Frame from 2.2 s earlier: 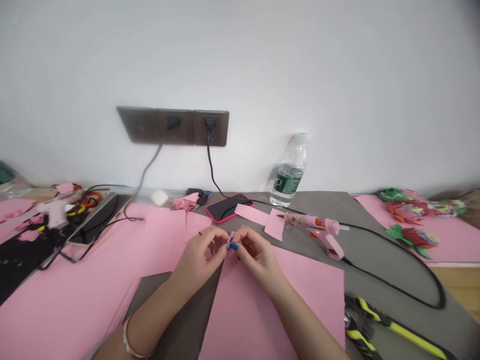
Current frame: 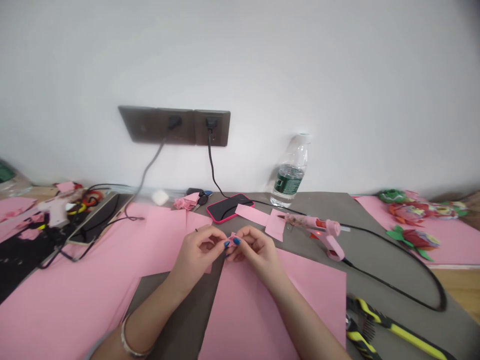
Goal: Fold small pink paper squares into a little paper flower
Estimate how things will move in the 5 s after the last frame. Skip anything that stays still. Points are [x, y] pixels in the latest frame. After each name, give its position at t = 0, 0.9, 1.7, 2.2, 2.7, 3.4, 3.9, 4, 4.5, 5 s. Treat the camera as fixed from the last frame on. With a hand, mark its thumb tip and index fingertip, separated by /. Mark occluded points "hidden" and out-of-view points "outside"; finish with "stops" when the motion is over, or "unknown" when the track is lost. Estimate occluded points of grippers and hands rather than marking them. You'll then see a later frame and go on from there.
left hand: [227, 240]/[227, 245] [224, 238]/[228, 237] [225, 240]/[229, 239] [227, 242]/[233, 241] [228, 241]/[233, 244] [227, 238]/[223, 236] [228, 240]/[228, 237] [228, 240]/[229, 239] [225, 238]/[226, 242] [228, 240]/[228, 243]

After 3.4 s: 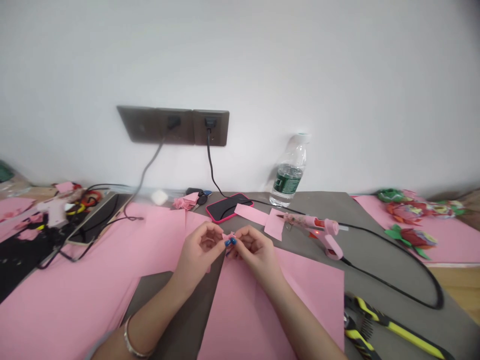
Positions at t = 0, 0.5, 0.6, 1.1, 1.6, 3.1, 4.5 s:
left hand: [226, 238]/[222, 236] [227, 239]/[227, 236] [227, 239]/[228, 239] [224, 237]/[225, 242] [227, 240]/[227, 243] [224, 242]/[227, 247] [225, 238]/[226, 237]

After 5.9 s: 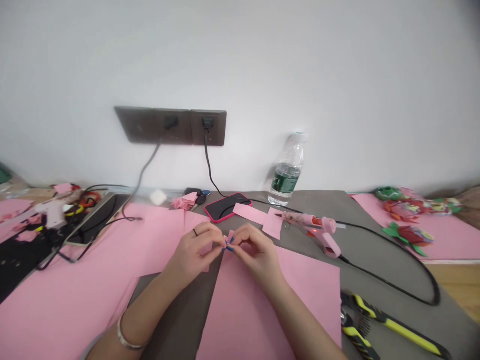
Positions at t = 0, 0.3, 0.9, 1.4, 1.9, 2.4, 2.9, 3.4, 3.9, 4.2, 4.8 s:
left hand: [221, 243]/[225, 250] [223, 245]/[226, 251] [223, 248]/[229, 259] [225, 247]/[231, 259] [221, 242]/[226, 250] [222, 244]/[226, 250] [225, 238]/[224, 235] [226, 235]/[231, 230] [227, 234]/[235, 225] [229, 237]/[239, 226] [226, 238]/[235, 224]
right hand: [229, 243]/[233, 250] [229, 247]/[233, 252] [227, 243]/[230, 245] [232, 243]/[232, 249] [232, 239]/[234, 247] [230, 240]/[231, 240] [232, 238]/[237, 241] [237, 236]/[233, 240] [237, 235]/[235, 242] [239, 234]/[240, 244] [239, 233]/[237, 239]

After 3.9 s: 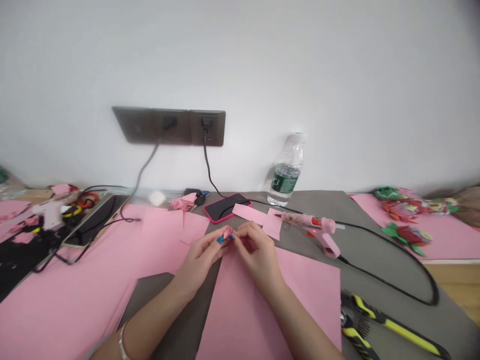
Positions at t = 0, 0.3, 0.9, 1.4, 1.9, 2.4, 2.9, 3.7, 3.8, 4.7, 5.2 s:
small folded pink paper flower: [227, 234] [229, 234] [231, 232] [232, 234] [225, 239] [227, 237] [226, 237] [226, 240] [226, 239] [225, 241] [222, 243]
left hand: [226, 235]/[234, 226] [228, 238]/[238, 227] [225, 239]/[234, 224] [229, 240]/[237, 227] [226, 233]/[232, 240] [226, 237]/[232, 233] [224, 236]/[231, 234] [224, 237]/[223, 240] [224, 238]/[224, 241] [224, 237]/[222, 230] [221, 235]/[226, 237]
right hand: [236, 236]/[234, 242] [239, 235]/[239, 245] [238, 234]/[236, 239] [236, 232]/[236, 241] [234, 238]/[230, 241] [234, 237]/[233, 243] [236, 236]/[231, 242] [233, 239]/[230, 241] [232, 240]/[229, 243] [231, 239]/[224, 244] [229, 242]/[223, 249]

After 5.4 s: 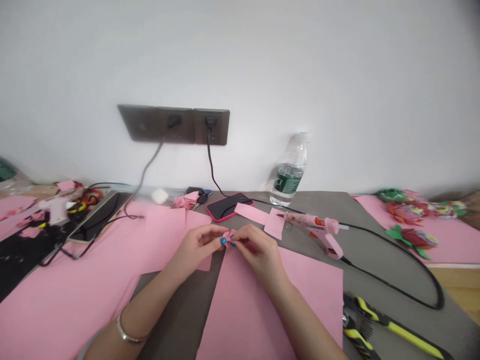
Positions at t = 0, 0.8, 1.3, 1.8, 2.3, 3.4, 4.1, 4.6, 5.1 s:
left hand: [228, 237]/[232, 232] [227, 240]/[227, 236] [225, 240]/[227, 235] [226, 241]/[226, 237] [225, 239]/[232, 240] [227, 234]/[229, 233] [230, 237]/[229, 233] [231, 239]/[227, 239] [229, 237]/[224, 239]
right hand: [233, 237]/[230, 244] [236, 238]/[227, 241] [237, 239]/[228, 243] [236, 238]/[230, 243] [237, 237]/[235, 239] [239, 237]/[235, 244] [235, 237]/[237, 234] [238, 237]/[234, 235] [238, 233]/[236, 231]

